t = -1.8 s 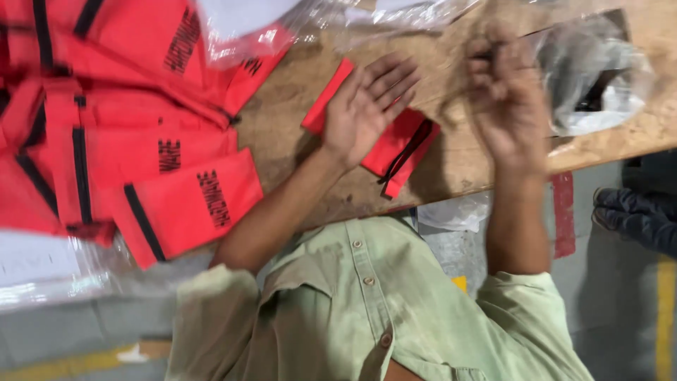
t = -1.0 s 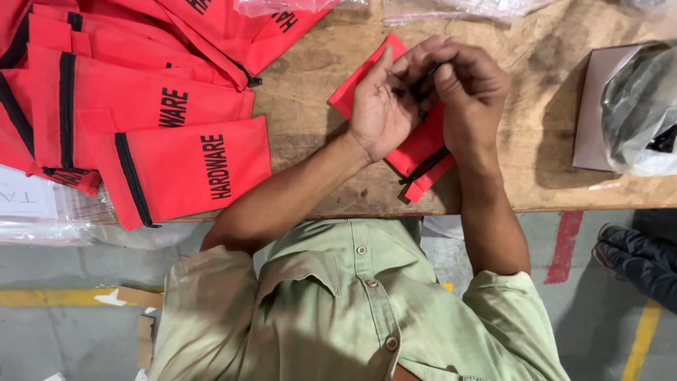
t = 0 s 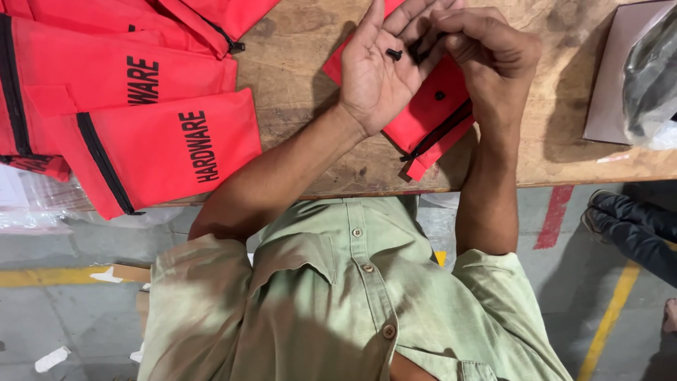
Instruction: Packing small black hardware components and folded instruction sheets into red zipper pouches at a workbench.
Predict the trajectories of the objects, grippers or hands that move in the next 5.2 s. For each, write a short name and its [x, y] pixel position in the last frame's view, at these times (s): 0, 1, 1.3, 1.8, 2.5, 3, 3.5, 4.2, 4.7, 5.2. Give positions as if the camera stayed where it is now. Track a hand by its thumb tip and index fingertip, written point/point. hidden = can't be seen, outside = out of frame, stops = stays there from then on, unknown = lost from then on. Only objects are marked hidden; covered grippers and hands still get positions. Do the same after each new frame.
handful of small black screws: [410, 51] [403, 43] [406, 44] [411, 34] [433, 51] [497, 64] [506, 65] [504, 69] [498, 74] hidden
left hand: outside outside outside outside outside outside [411, 41]/outside [414, 32]/outside [434, 64]/outside [523, 65]/[542, 8]
right hand: [446, 34]/[445, 21] [418, 18]/[429, 7] [386, 57]/[378, 45] [448, 89]/[443, 73] [517, 62]/[514, 51] [593, 25]/outside [604, 45]/outside [603, 42]/outside [591, 47]/[520, 5] [520, 36]/[478, 19]

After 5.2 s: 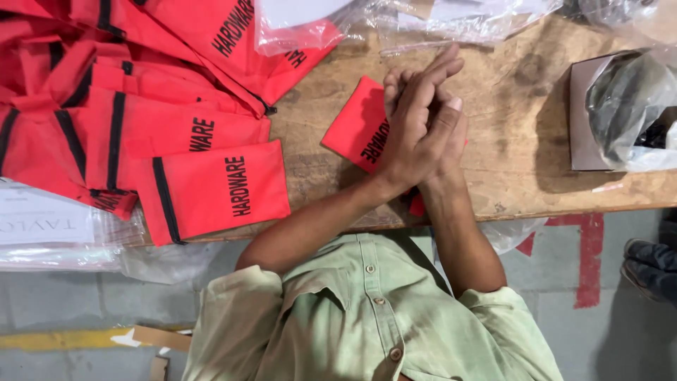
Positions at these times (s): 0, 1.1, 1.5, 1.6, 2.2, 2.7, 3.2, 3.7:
red HARDWARE zipper pouch: [376, 135] [400, 119] [394, 96] [393, 94] [397, 96] [390, 107] [376, 101] [336, 98]
left hand: [453, 105]/[452, 65] [435, 144]/[440, 127] [426, 116]/[433, 98] [422, 110]/[428, 92] [408, 98]/[412, 84] [363, 140]/[386, 116] [370, 149]/[371, 138] [371, 161]/[379, 148]
right hand: [452, 86]/[417, 79] [481, 139]/[446, 139] [486, 78]/[406, 99] [483, 74]/[405, 98] [437, 135]/[431, 113] [388, 168]/[376, 151] [377, 170]/[377, 155] [387, 144]/[393, 137]

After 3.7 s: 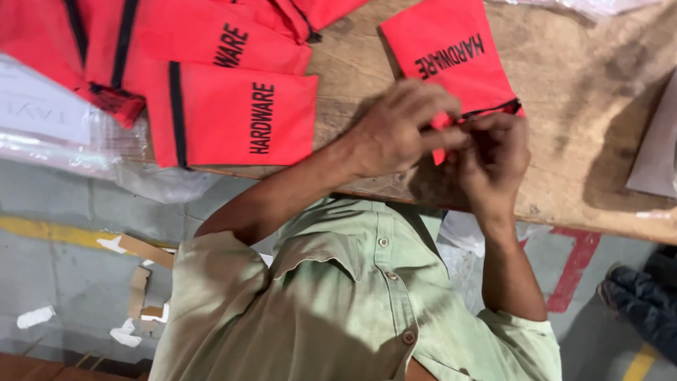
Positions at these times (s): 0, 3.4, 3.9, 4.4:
red HARDWARE zipper pouch: [450, 66] outside stops
left hand: [434, 147]/[451, 138] [435, 153]/[448, 131] [438, 159]/[458, 136] [455, 144]/[476, 119]

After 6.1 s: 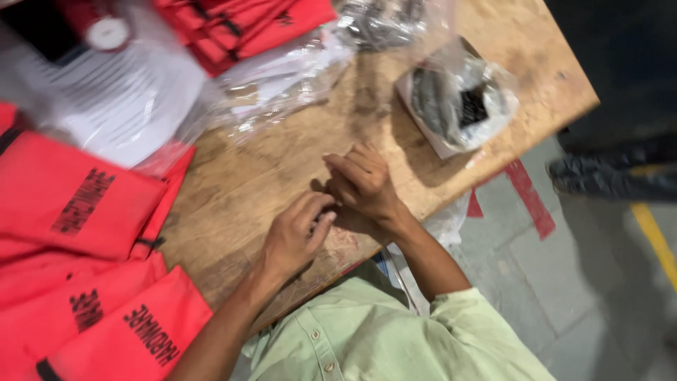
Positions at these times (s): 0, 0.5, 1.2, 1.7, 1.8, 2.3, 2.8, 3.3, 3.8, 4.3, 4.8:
red HARDWARE zipper pouch: hidden hidden hidden outside outside [211, 39] [263, 153] stops
white printed instruction sheet: [116, 90] [116, 90] [116, 90] [116, 90] [116, 90] [116, 90] [116, 90] [116, 90] [90, 119] [91, 121] [93, 124]
left hand: [330, 214]/[327, 197] [337, 223]/[338, 202] [331, 193]/[330, 182] [330, 198]/[329, 184] [330, 200]/[331, 183] [332, 200]/[332, 189] [333, 220]/[338, 200] [337, 221]/[344, 197] [343, 211]/[348, 194] [340, 214]/[346, 193] [335, 221]/[343, 197]
right hand: [333, 168]/[329, 158] [329, 161]/[325, 149] outside outside outside [277, 96]/[272, 90] [311, 148]/[286, 141] [157, 162]/[122, 159] [137, 151]/[137, 145] [142, 163]/[143, 154] [141, 160]/[146, 155]

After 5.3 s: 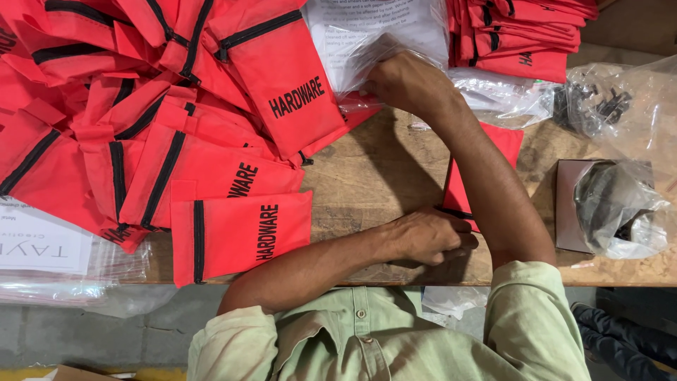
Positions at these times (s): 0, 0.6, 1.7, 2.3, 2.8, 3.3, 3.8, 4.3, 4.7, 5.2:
white printed instruction sheet: [376, 32] [378, 34] [396, 93] outside [551, 199] [551, 207] [562, 194] [481, 195] [475, 196] [473, 197]
left hand: [438, 255]/[444, 248] [447, 256]/[439, 248] [445, 256]/[457, 251] [462, 217]/[471, 200] [431, 181]/[450, 152] [433, 174]/[439, 155] [426, 172]/[420, 139] [421, 167]/[417, 149] stops
right hand: [372, 81]/[373, 83] [377, 80]/[367, 67] [374, 148]/[383, 143] [522, 249]/[530, 241] [513, 198]/[577, 185] [575, 240]/[552, 204] [521, 227]/[532, 212] [477, 247]/[464, 212] [464, 242]/[457, 215] [472, 247]/[456, 217]

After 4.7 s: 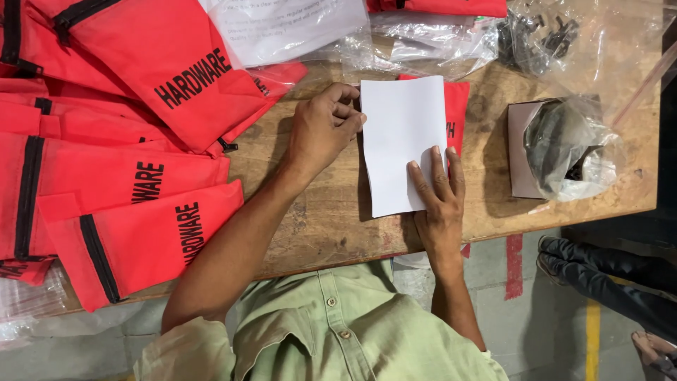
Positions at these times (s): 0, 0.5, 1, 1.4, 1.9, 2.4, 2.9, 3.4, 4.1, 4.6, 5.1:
white printed instruction sheet: [405, 146] [403, 147] [405, 147] [404, 165] [406, 160] [404, 156] [400, 181] [405, 164] [408, 164] [452, 113] [421, 116]
left hand: [363, 116]/[356, 96] [362, 117]/[356, 97] [365, 116]/[359, 99] [366, 130]/[358, 102] [371, 126]/[359, 101] [371, 124]/[356, 102] [368, 120]/[369, 110] [427, 214]/[444, 182] [396, 236]/[437, 205] [387, 183]/[413, 172] [381, 172]/[402, 169]
right hand: [420, 191]/[408, 165] [429, 195]/[408, 167] [428, 197]/[409, 166] [409, 222]/[416, 172] [412, 144]/[450, 108] [429, 188]/[447, 163] [411, 244]/[434, 218] [415, 260]/[432, 232] [453, 144]/[459, 146] [479, 150]/[487, 151] [415, 196]/[420, 146]

